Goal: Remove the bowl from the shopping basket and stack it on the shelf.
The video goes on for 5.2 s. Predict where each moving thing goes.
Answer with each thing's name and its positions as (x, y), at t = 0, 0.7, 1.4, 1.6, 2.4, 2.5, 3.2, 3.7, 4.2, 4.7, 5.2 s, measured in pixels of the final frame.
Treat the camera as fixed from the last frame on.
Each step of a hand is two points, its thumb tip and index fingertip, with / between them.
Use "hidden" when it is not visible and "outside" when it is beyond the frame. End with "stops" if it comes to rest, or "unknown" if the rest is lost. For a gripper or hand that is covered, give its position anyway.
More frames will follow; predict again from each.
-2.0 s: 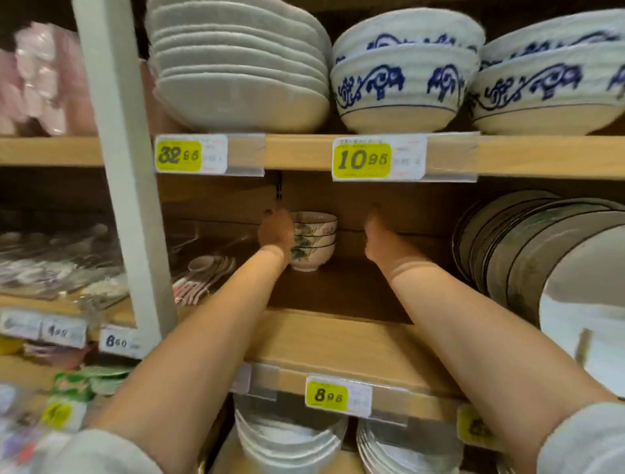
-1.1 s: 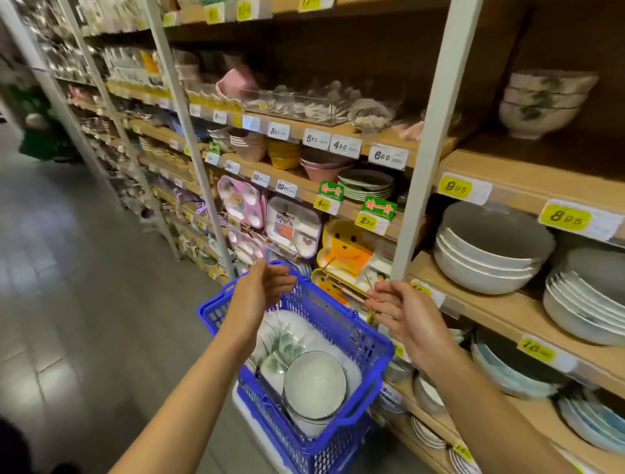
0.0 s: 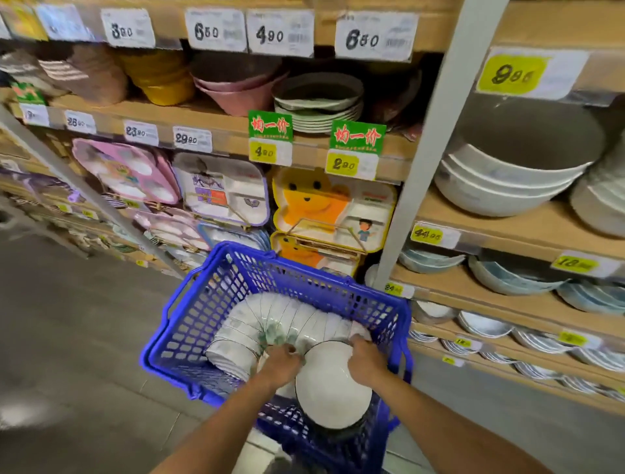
white bowl with green leaf pattern: (333, 385) (336, 382) (309, 240) (295, 186) outside outside hidden outside outside outside outside
left hand: (303, 358)/(299, 357) (298, 360)/(316, 350) (277, 215)/(308, 194) (263, 166)/(289, 138) (550, 117)/(582, 73) outside unknown
right hand: (354, 357)/(352, 341) (364, 358)/(357, 341) (362, 218)/(353, 218) (362, 160)/(359, 157) outside unknown

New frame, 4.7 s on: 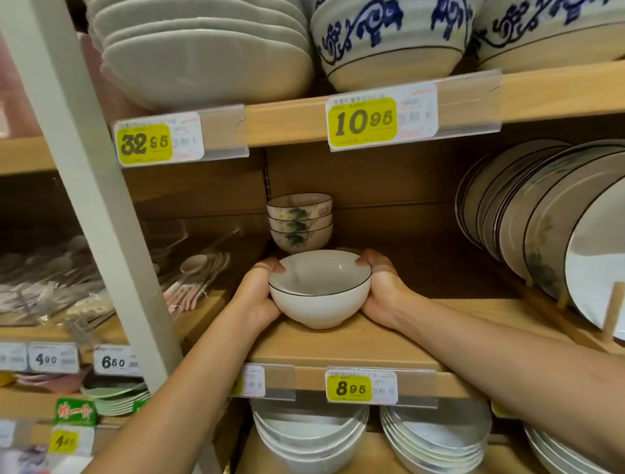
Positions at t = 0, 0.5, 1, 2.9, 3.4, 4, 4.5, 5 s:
white bowl with green leaf pattern: (320, 287) (317, 288) (321, 287) (291, 268) stops
left hand: (287, 275)/(295, 263) (282, 272)/(291, 266) (287, 279)/(289, 262) (246, 247)/(250, 253) (252, 254)/(248, 258) (249, 244)/(265, 243) outside outside
right hand: (356, 264)/(338, 254) (340, 276)/(346, 260) (343, 272)/(320, 258) (320, 241)/(319, 242) (323, 240)/(318, 242) (353, 234)/(354, 231) outside outside

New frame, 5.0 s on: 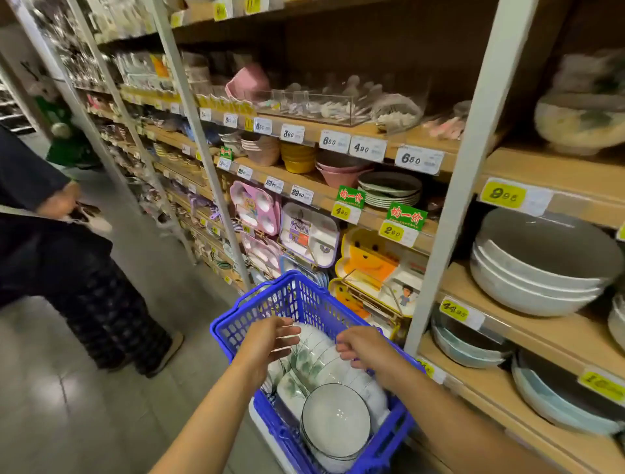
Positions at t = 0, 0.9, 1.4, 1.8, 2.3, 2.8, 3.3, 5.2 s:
white bowl with green leaf pattern: (335, 421) (331, 416) (337, 402) (340, 318) (338, 242) (437, 221) outside outside
left hand: (282, 323)/(295, 324) (314, 401)/(323, 395) (315, 375)/(323, 374) (325, 303)/(343, 304) (329, 221)/(360, 219) (413, 192)/(462, 189) (612, 165)/outside (555, 42)/(570, 47)
right hand: (340, 341)/(340, 343) (363, 420)/(371, 400) (368, 400)/(370, 387) (384, 316)/(376, 314) (404, 228)/(395, 235) (559, 189)/(515, 186) outside outside

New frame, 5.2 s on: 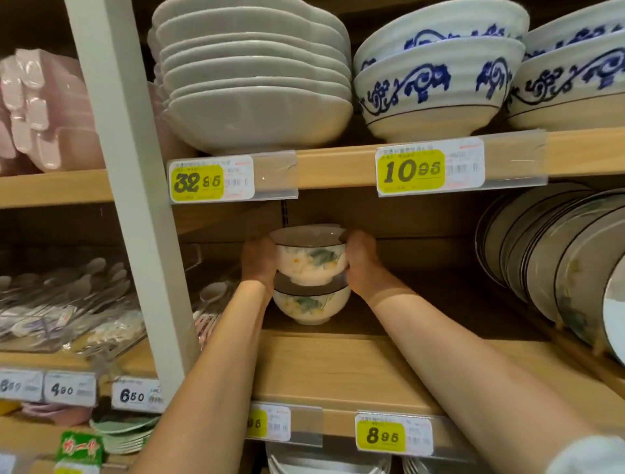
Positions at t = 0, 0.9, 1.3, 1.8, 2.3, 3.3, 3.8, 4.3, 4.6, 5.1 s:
white bowl with green leaf pattern: (310, 254) (310, 275) stops
left hand: (260, 238)/(275, 238) (262, 253)/(272, 260) (258, 255)/(268, 260) (261, 276)/(298, 268) unknown
right hand: (346, 237)/(330, 236) (344, 257)/(331, 261) (343, 242)/(330, 250) (429, 263)/(408, 253) outside outside outside outside outside outside

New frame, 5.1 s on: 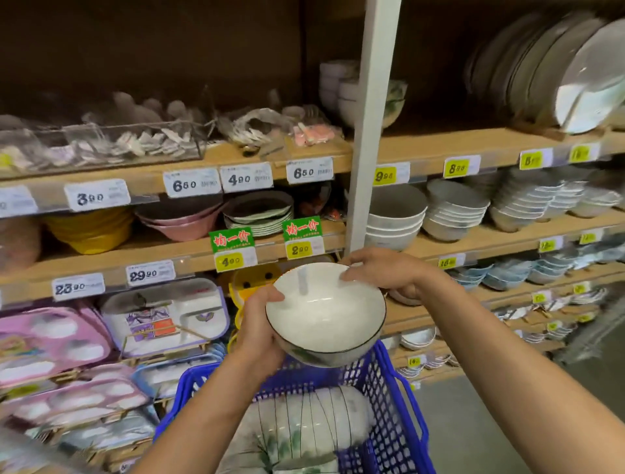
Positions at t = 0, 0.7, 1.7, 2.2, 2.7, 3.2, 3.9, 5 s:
white bowl with green leaf pattern: (325, 314) (481, 249) (588, 129) (484, 77) (401, 49) (385, 66) (381, 74) (480, 51)
left hand: (287, 299)/(307, 280) (410, 224)/(426, 213) (523, 115)/(519, 106) (437, 61)/(437, 56) (361, 17)/(346, 31) (353, 38)/(339, 44) (344, 64)/(341, 72) (452, 141)/(470, 138)
right hand: (340, 276)/(334, 278) (515, 220)/(499, 197) (584, 116)/(568, 95) (491, 65)/(476, 67) (420, 26)/(400, 36) (404, 40)/(383, 51) (399, 50)/(379, 65) (530, 121)/(517, 113)

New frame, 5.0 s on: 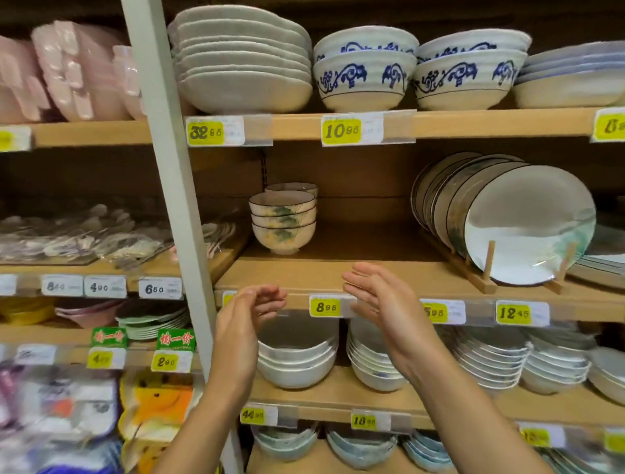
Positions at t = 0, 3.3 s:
left hand: (245, 288)/(276, 286) outside
right hand: (363, 274)/(350, 263) outside

